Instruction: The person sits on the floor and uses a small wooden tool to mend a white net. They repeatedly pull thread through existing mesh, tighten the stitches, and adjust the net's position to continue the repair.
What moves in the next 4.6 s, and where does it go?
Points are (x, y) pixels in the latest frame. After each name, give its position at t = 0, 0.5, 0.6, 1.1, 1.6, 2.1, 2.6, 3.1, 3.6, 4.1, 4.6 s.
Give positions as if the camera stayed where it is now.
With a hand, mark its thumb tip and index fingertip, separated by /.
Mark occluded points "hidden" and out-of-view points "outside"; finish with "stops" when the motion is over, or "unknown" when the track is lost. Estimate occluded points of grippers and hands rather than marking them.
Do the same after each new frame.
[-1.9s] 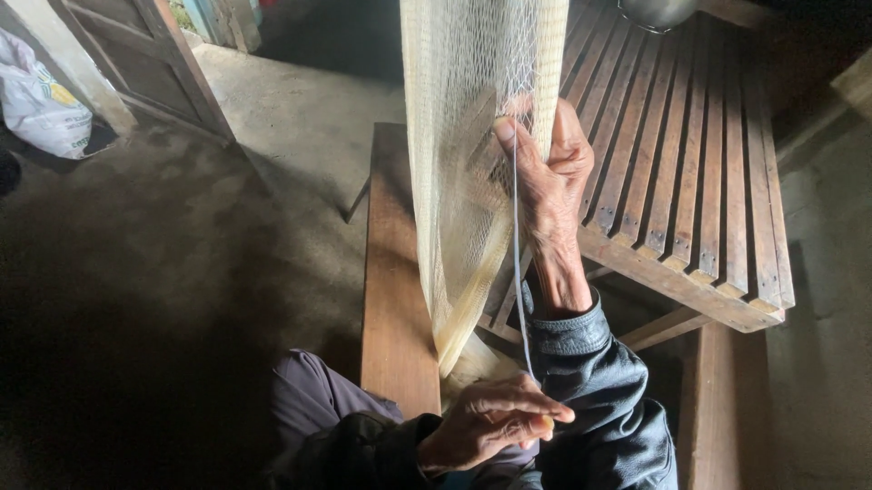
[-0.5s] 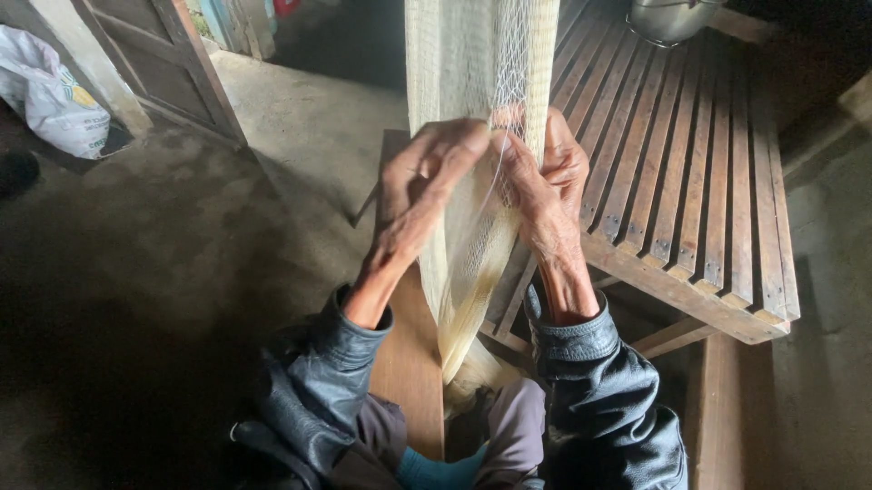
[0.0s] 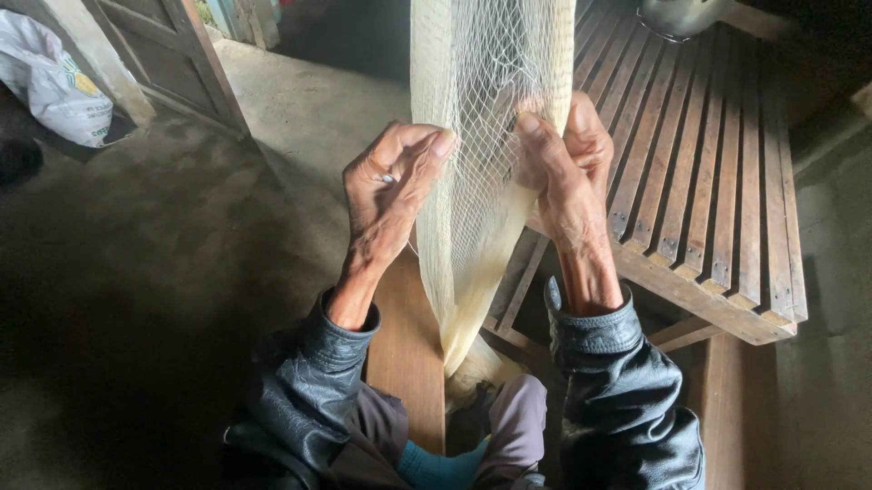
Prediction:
cream-white mesh net: (484, 157) (486, 160) (488, 160) (489, 156) (487, 157) (494, 157) (496, 159) (492, 159) (499, 175) stops
wooden netting needle with white thread: (388, 178) (373, 175) (374, 178) (382, 173) (388, 170) (390, 170) (399, 164) (404, 174) (461, 162) (461, 198) (454, 174)
left hand: (450, 143)/(443, 134) (436, 148)/(433, 141) (435, 149)/(431, 144) (444, 148)/(443, 140) (453, 147)/(452, 140) (449, 146)/(447, 146) (458, 139)/(458, 139) (457, 145)/(460, 111) (513, 108)/(519, 87) (492, 165)/(503, 137) (502, 120)/(512, 100)
right hand: (525, 120)/(531, 107) (529, 113)/(531, 76) (528, 112)/(532, 84) (575, 113)/(591, 81) (567, 128)/(590, 97) (570, 129)/(598, 100) (557, 138)/(580, 108) (566, 138)/(595, 103) (551, 135)/(566, 100) (558, 143)/(577, 107) (558, 135)/(568, 111)

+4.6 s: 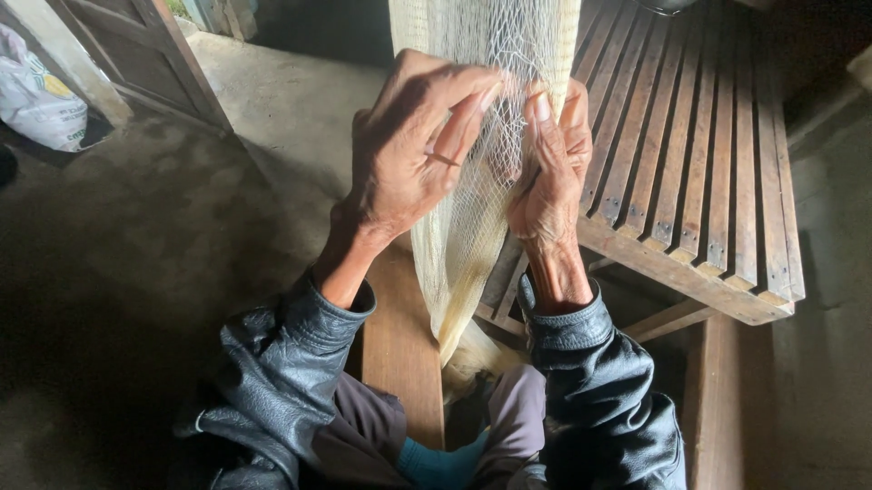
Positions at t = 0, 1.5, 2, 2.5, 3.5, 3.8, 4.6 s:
cream-white mesh net: (480, 161) (472, 136) (473, 131) (493, 160) (488, 166) (483, 163) (482, 145)
wooden netting needle with white thread: (432, 155) (433, 333) (379, 257) (444, 146) (436, 162) (426, 162) (168, 156)
left hand: (479, 98)/(486, 74) (419, 292)/(452, 306) (439, 244)/(433, 224) (520, 111)/(509, 76) (483, 94)/(489, 89) (475, 135)/(484, 92) (95, 80)/(195, 116)
right hand: (537, 111)/(547, 85) (547, 96)/(559, 48) (553, 90)/(585, 57) (548, 86)/(531, 87) (532, 112)/(530, 81) (558, 136)/(563, 85) (544, 123)/(533, 63)

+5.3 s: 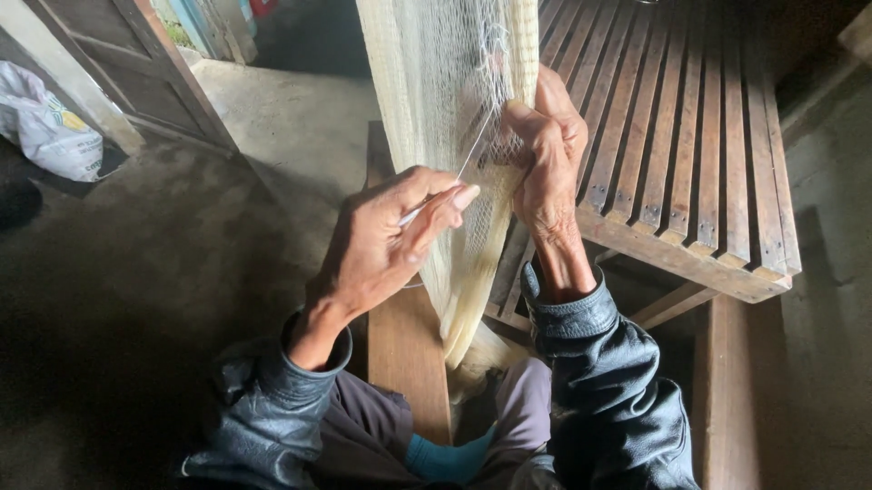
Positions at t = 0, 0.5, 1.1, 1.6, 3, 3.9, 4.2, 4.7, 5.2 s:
cream-white mesh net: (458, 147) (432, 137) (448, 141) (448, 160) (446, 163) (443, 170) (444, 173) (455, 213) (435, 149)
wooden netting needle with white thread: (409, 218) (410, 205) (411, 187) (373, 105) (386, 98) (391, 107) (397, 110) (427, 105) (325, 220)
left hand: (462, 214)/(470, 192) (503, 223)/(522, 200) (445, 199)/(432, 185) (431, 87)/(453, 77) (442, 82)/(460, 68) (439, 99)/(457, 82) (440, 102)/(457, 84) (506, 120)/(510, 82) (318, 346)/(319, 319)
right hand: (516, 113)/(499, 66) (502, 149)/(516, 97) (472, 91)/(486, 79) (484, 93)/(485, 67) (476, 104)/(462, 93) (471, 117)/(456, 99) (472, 119)/(458, 97) (478, 130)/(474, 121) (462, 104)/(460, 135)

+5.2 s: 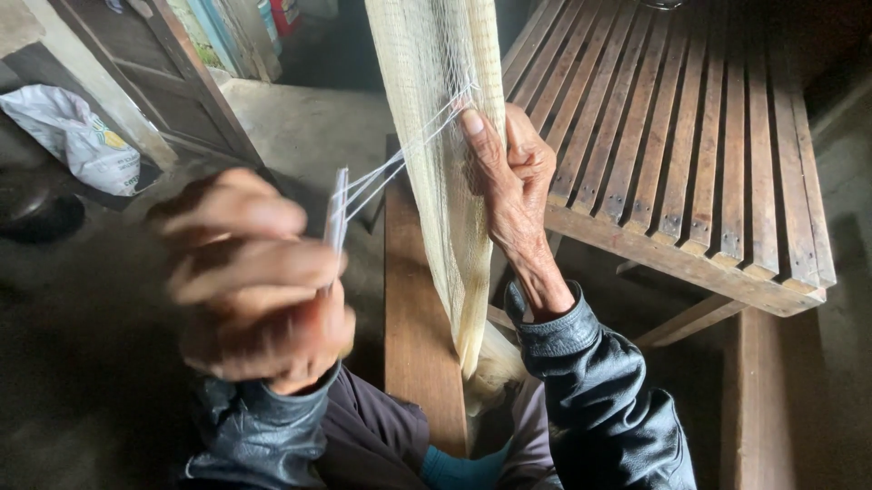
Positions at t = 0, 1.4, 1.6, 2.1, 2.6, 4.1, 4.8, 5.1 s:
wooden netting needle with white thread: (335, 229) hidden hidden (351, 332) hidden (389, 222) (361, 212) (348, 208)
left hand: (328, 345)/(328, 319) (345, 454)/(361, 449) (360, 404)/(392, 382) (374, 329)/(390, 327) (373, 333)/(390, 332) (408, 165)/(407, 149) (421, 167)/(417, 160) (373, 209)/(377, 156)
right hand: (469, 117)/(468, 146) (480, 118)/(476, 120) (463, 111)/(460, 111) (496, 113)/(484, 113) (485, 118)/(486, 108) (469, 120)/(464, 114) stops

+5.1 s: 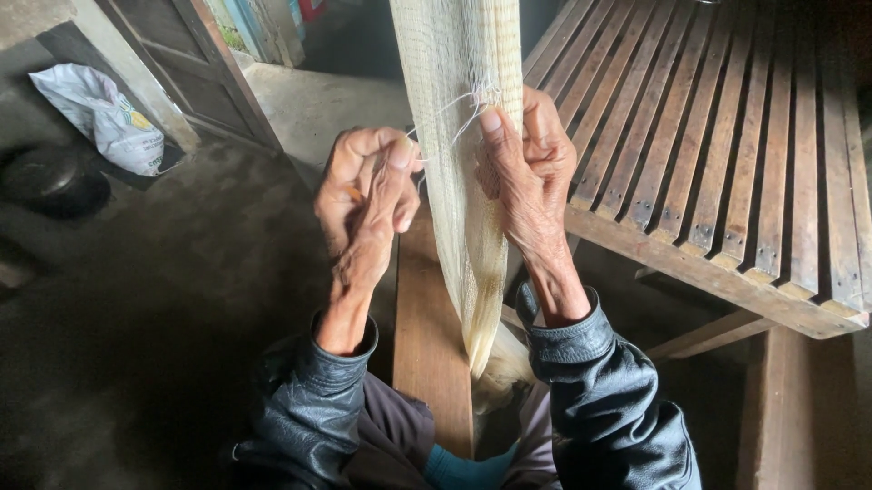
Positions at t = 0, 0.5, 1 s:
cream-white mesh net: (458, 157) (462, 139) (461, 141)
wooden netting needle with white thread: (365, 199) (393, 226) (429, 257)
left hand: (390, 201)/(397, 145) (427, 198)/(438, 184) (441, 198)/(450, 190)

